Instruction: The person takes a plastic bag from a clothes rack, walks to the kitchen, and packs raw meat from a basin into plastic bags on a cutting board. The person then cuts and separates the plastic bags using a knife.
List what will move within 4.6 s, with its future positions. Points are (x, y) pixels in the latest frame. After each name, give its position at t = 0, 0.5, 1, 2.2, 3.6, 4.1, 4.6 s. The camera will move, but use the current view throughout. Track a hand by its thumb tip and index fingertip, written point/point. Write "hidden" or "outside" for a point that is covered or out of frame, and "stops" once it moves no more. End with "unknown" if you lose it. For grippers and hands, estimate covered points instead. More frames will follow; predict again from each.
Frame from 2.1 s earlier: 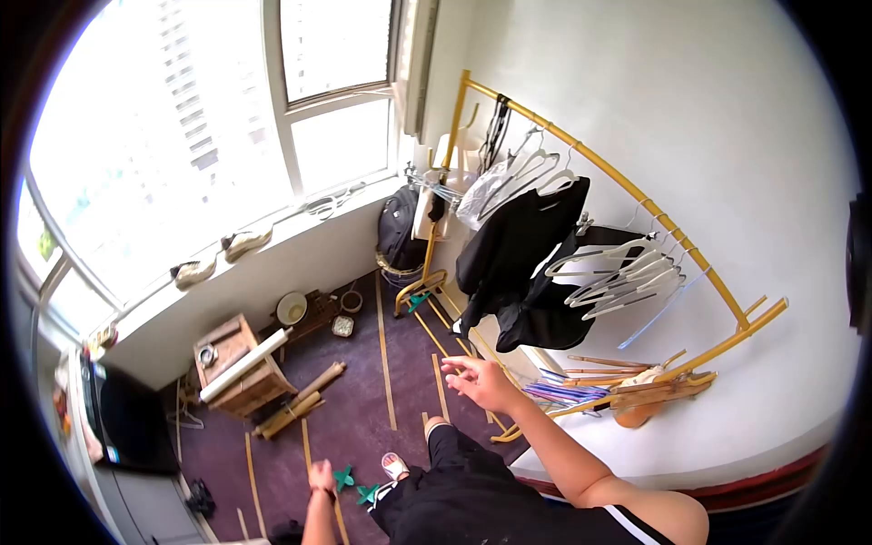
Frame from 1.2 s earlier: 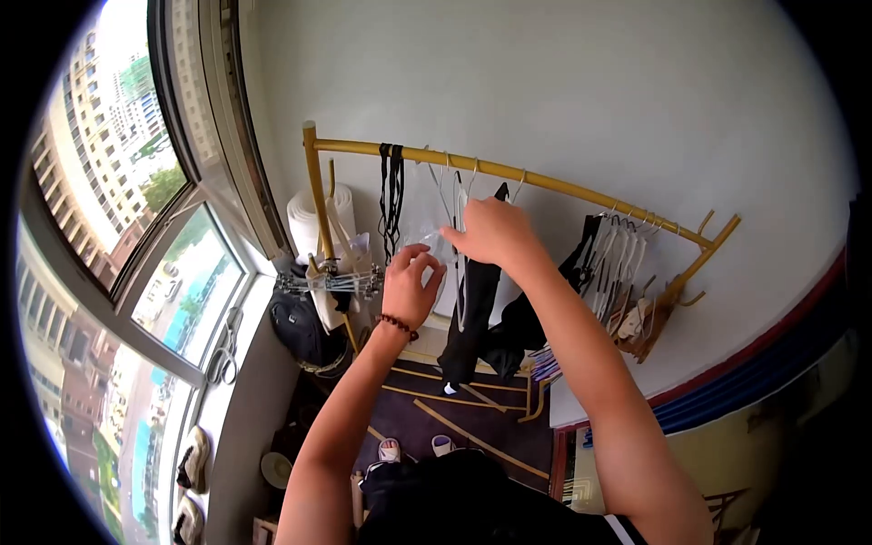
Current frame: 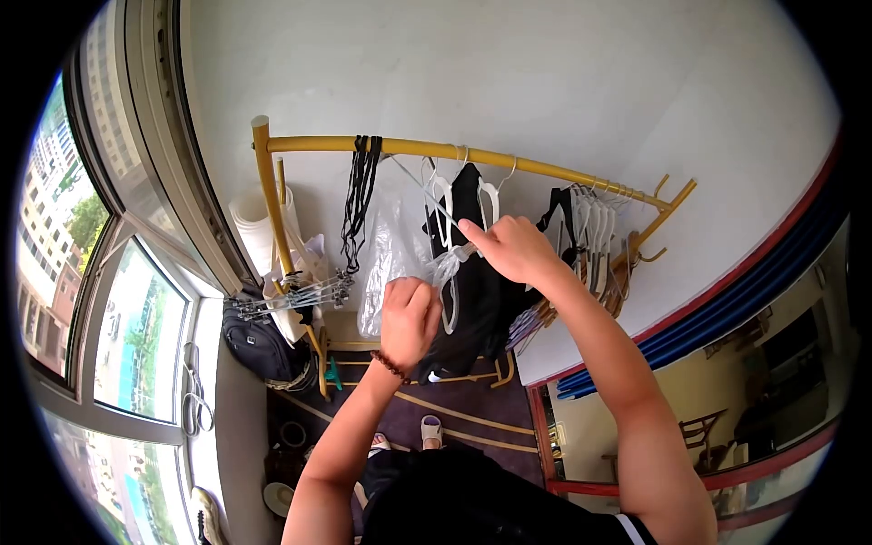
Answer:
clear plastic bag: (395, 259) (409, 255) (404, 249) (405, 289) (538, 429) (652, 437) (693, 412)
metal clip hanger: (425, 192) (439, 196) (444, 197) (469, 196) (536, 220) hidden hidden
left hand: (433, 300)/(433, 296) (431, 301)/(428, 299) (408, 270)/(402, 250) (404, 238)/(401, 247) (547, 331)/(567, 360) (677, 388)/(673, 401) (712, 377)/(710, 381)
right hand: (463, 226)/(506, 261) (459, 225)/(494, 255) (486, 214)/(511, 235) (379, 206)/(392, 213) (610, 408)/(594, 365) (697, 440)/(697, 440) (718, 426)/(715, 426)

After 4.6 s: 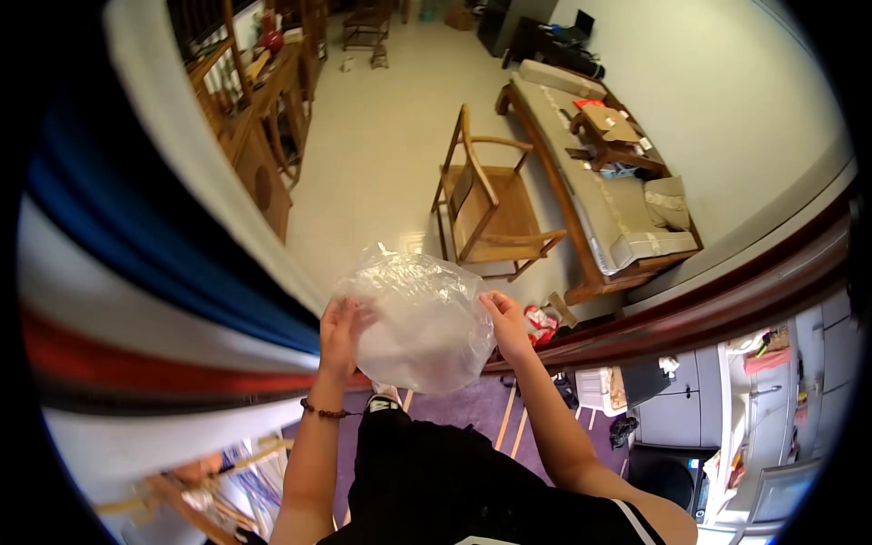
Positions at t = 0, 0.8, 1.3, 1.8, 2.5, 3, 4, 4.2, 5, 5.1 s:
clear plastic bag: (416, 324) (407, 59) (404, 47) (429, 5) outside outside outside outside outside outside
left hand: (349, 302)/(358, 296) (388, 54)/(385, 55) (412, 29)/(414, 28) (416, 7)/(417, 5) outside outside outside outside outside outside
right hand: (482, 296)/(476, 301) (421, 44)/(419, 49) (398, 64)/(396, 62) outside/(420, 0) outside outside outside outside outside outside

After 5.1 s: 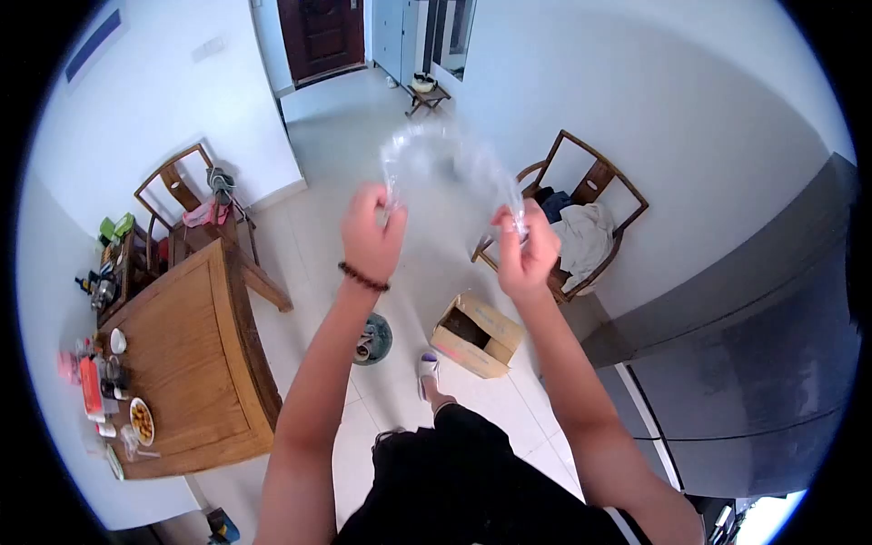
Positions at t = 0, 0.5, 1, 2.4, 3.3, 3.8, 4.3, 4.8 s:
clear plastic bag: (447, 157) (426, 156) (398, 155) (312, 27) (273, 22) (244, 34) (209, 52) (172, 70)
left hand: (396, 203)/(388, 200) (397, 133)/(393, 135) (377, 156)/(370, 161) (305, 32)/(303, 35) (272, 30)/(268, 33) (240, 43)/(240, 46) (206, 60)/(206, 61) (171, 80)/(170, 82)
right hand: (501, 219)/(501, 222) (451, 114)/(449, 124) (416, 154)/(420, 160) (316, 17)/(320, 18) (268, 18)/(270, 19) (236, 29)/(236, 30) (200, 49)/(199, 50) (164, 70)/(164, 71)

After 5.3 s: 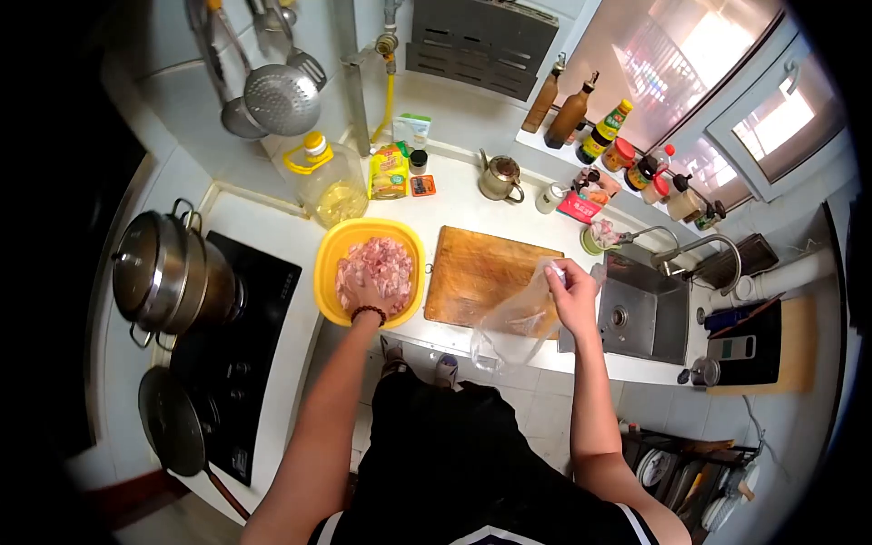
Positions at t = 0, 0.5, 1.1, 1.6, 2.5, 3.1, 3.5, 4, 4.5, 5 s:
clear plastic bag: (518, 320) (505, 270) (531, 269) (533, 276) (545, 271) (525, 282) (559, 270) (532, 278) (537, 280) (540, 273)
handful of raw meat pieces: hidden hidden (363, 283) (360, 284) (506, 262) (523, 290) (564, 270) (543, 280) (548, 285) (542, 275)
left hand: (392, 297)/(365, 271) (383, 282)/(366, 269) (363, 270)/(364, 276) (376, 302)/(357, 278) (507, 271)/(513, 258) (528, 307)/(531, 295) (498, 279)/(501, 273) (531, 295)/(537, 293) (535, 292)/(538, 292) (406, 264)/(404, 257)
right hand: (546, 273)/(547, 275) (539, 236)/(540, 242) (547, 239)/(547, 243) (539, 250)/(540, 254) (546, 249)/(545, 245) (579, 245)/(575, 239) (588, 250)/(584, 247) (582, 247)/(577, 245) stops

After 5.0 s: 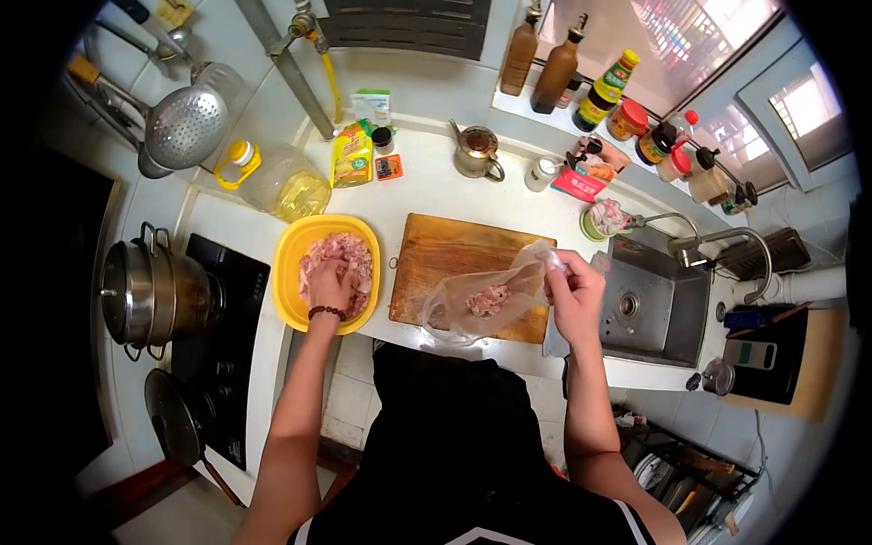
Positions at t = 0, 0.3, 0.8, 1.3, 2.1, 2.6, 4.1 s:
clear plastic bag: (484, 297) (485, 295) (513, 290) (529, 291) (526, 287) (535, 287) (456, 264)
handful of raw meat pieces: (486, 300) (487, 299) (504, 302) (519, 302) (530, 294) (535, 295) hidden
small handful of raw meat pieces: hidden (319, 274) (494, 303) (489, 318) (493, 296) (503, 295) hidden
left hand: (353, 269)/(351, 260) (330, 288)/(328, 277) (502, 310)/(505, 297) (495, 326)/(502, 305) (499, 306)/(504, 289) (507, 304)/(513, 285) (500, 281)/(498, 282)
right hand: (545, 262)/(541, 257) (546, 259)/(541, 256) (545, 268)/(542, 261) (555, 268)/(552, 259) (549, 276)/(546, 253) (552, 274)/(548, 248) (475, 295)/(488, 274)

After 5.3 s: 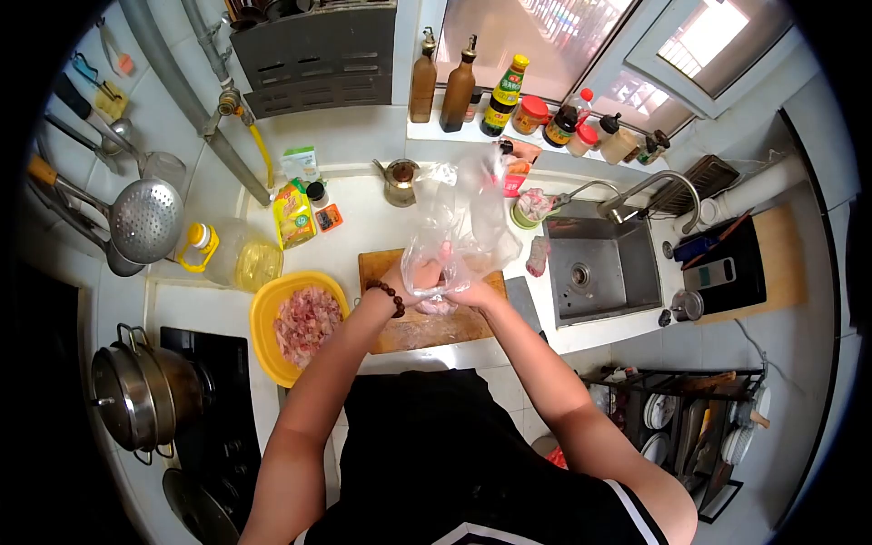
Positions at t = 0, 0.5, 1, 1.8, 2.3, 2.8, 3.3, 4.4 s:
clear plastic bag: (456, 232) (487, 217) (489, 238) (430, 317) (416, 318) (412, 320) (415, 322) (419, 316)
handful of raw meat pieces: (433, 300) (424, 273) (422, 286) (420, 327) (415, 324) (399, 322) (401, 322) (412, 322)
left hand: (451, 248)/(444, 271) (400, 250)/(418, 245) (398, 269)/(417, 260) (403, 304)/(405, 302) (393, 325)/(394, 321) (311, 345)/(304, 322) (303, 340)/(303, 330) (384, 325)/(384, 300)
right hand: (425, 281)/(425, 251) (430, 236)/(402, 230) (454, 229)/(443, 264) (424, 332)/(430, 310) (448, 301)/(453, 303) (476, 289)/(470, 296) (480, 293)/(474, 299) (464, 290)/(463, 296)

